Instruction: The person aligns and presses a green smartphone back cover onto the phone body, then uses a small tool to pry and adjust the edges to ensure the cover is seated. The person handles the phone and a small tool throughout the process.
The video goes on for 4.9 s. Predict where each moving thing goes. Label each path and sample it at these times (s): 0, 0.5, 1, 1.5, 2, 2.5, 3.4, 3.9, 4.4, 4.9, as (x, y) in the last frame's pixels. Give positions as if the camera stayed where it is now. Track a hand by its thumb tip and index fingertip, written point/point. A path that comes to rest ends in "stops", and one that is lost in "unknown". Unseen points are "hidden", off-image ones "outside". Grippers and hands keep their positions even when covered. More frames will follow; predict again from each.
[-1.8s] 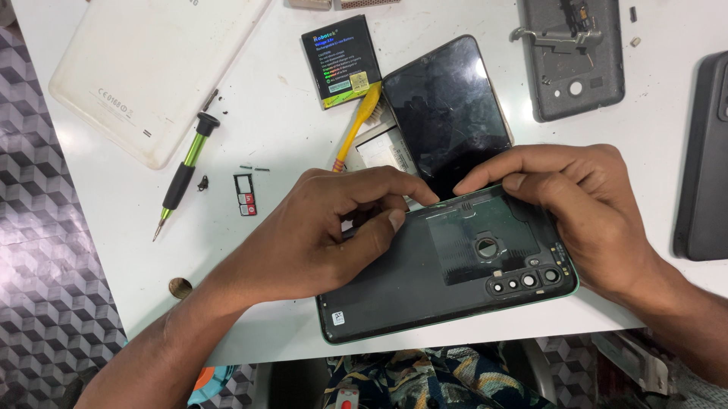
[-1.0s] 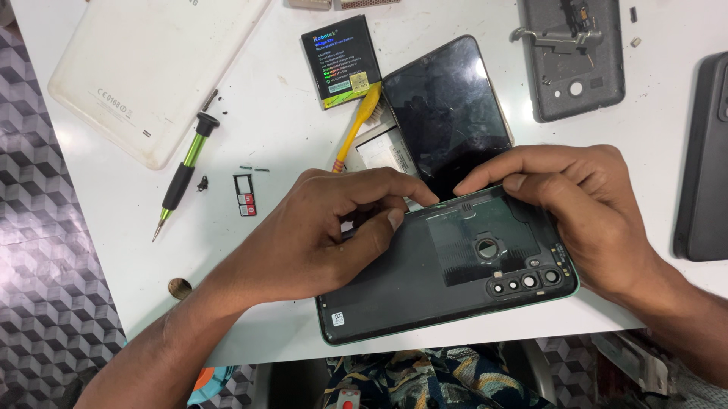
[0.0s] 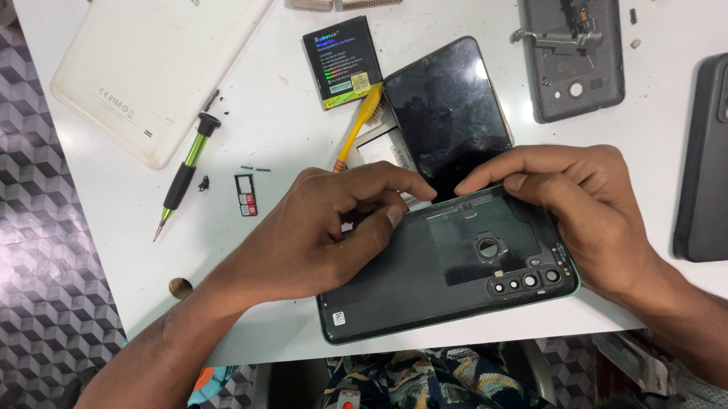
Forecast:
dark green phone back cover: (447, 266) (464, 249) (457, 265) (465, 254) (438, 270) (422, 269) (423, 265) stops
small thin side-button strip: (247, 167) (247, 167) (247, 167) (236, 156) hidden hidden hidden hidden hidden hidden
left hand: (391, 219)/(428, 200) (80, 42)/(47, 30) (199, 147)/(180, 136) (226, 154)/(206, 162) (239, 167)/(216, 151) (309, 185)/(321, 161) (314, 201)/(340, 169) (329, 208)/(351, 188) (340, 213)/(349, 182) (336, 213)/(355, 191)
right hand: (521, 182)/(468, 186) (519, 174)/(475, 187) (474, 181)/(435, 199) (509, 177)/(473, 187) (505, 185)/(461, 193) (491, 192)/(443, 203) (489, 187)/(441, 199) stops

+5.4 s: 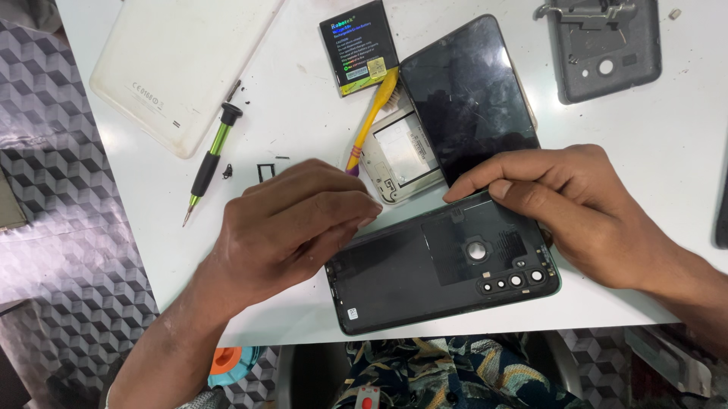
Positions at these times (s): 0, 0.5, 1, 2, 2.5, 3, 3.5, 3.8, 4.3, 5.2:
small thin side-button strip: hidden (376, 222) (367, 221) (353, 188) (345, 176) (357, 191) (368, 205) stops
left hand: (367, 222)/(368, 203) (353, 231)/(359, 216) (349, 221)/(360, 211) (338, 200)/(338, 188) (329, 183)/(330, 169) (348, 199)/(358, 195) (356, 201)/(364, 203) (352, 201)/(362, 202) stops

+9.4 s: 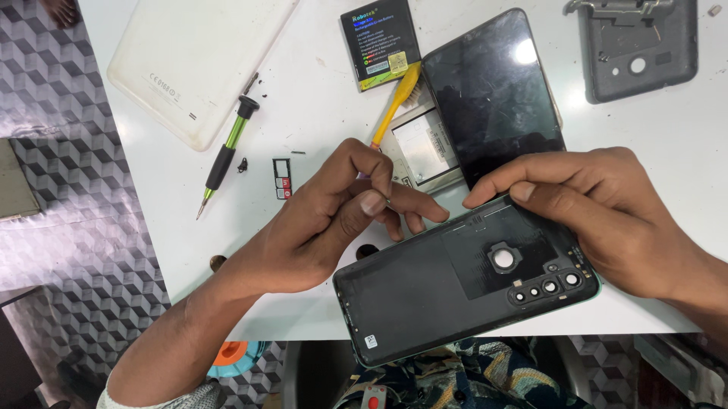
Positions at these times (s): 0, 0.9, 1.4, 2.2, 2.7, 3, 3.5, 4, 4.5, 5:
left hand: (373, 195)/(385, 201) (373, 196)/(385, 202) (373, 196)/(387, 201) (372, 196)/(385, 199) (373, 196)/(385, 203) (374, 196)/(385, 202) (374, 196)/(385, 202) (372, 197)/(386, 201) (373, 194)/(387, 192) (374, 198)/(393, 188)

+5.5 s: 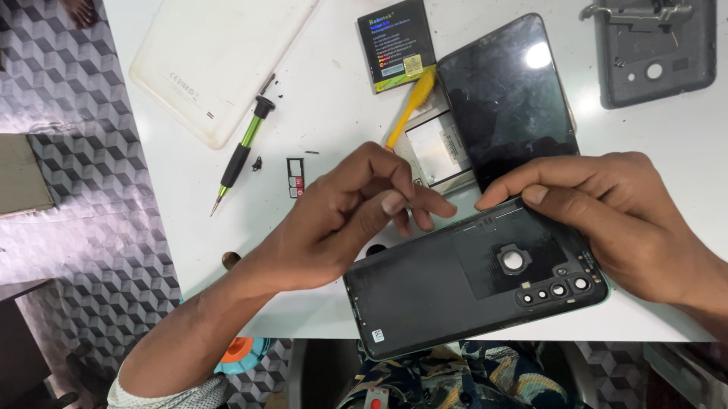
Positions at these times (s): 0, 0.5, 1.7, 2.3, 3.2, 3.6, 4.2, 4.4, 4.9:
dark green phone back cover: (475, 277) (475, 279) (475, 276) (479, 277) (473, 285) (475, 285) (480, 283) (482, 283) (490, 272)
small thin side-button strip: (407, 201) (404, 205) (399, 196) (413, 217) (400, 198) (424, 203) (407, 188) (409, 191) hidden
left hand: (395, 199)/(411, 198) (392, 199)/(408, 204) (384, 195)/(398, 194) (392, 217)/(401, 207) (382, 199)/(381, 175) (402, 216)/(412, 193) (387, 197)/(404, 179) (392, 203)/(409, 184) (409, 240)/(424, 228)
right hand: (540, 192)/(498, 200) (540, 192)/(497, 202) (539, 191)/(497, 202) (544, 190)/(500, 201) (540, 197)/(499, 209) (537, 199)/(487, 212) (543, 195)/(501, 208) (551, 194)/(503, 209) (546, 193)/(506, 199)

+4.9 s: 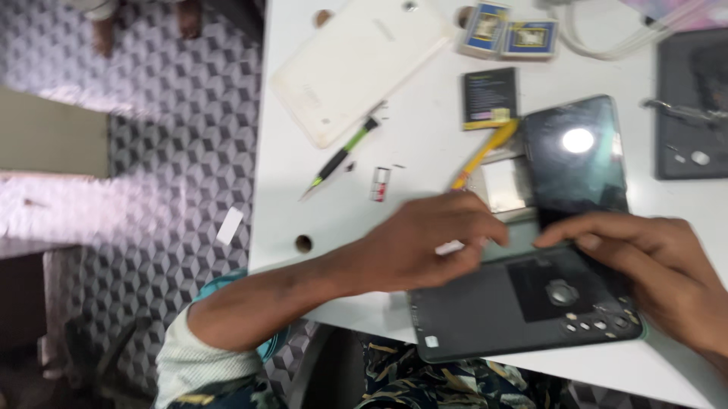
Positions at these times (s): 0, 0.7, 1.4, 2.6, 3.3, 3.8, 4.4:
dark green phone back cover: (526, 302) (542, 310) (532, 322) (526, 318) (519, 317) (517, 323) (502, 330)
left hand: (480, 247)/(498, 239) (480, 298)/(509, 287) (504, 322)/(516, 315) (498, 302)/(513, 290) (489, 255)/(521, 234) (487, 247)/(506, 236) (478, 255)/(492, 252)
right hand: (588, 242)/(549, 242) (598, 247)/(559, 254) (591, 262)/(551, 269) (587, 259)/(550, 263) (583, 260)/(540, 265) (570, 260)/(537, 267) (539, 260)/(513, 268)

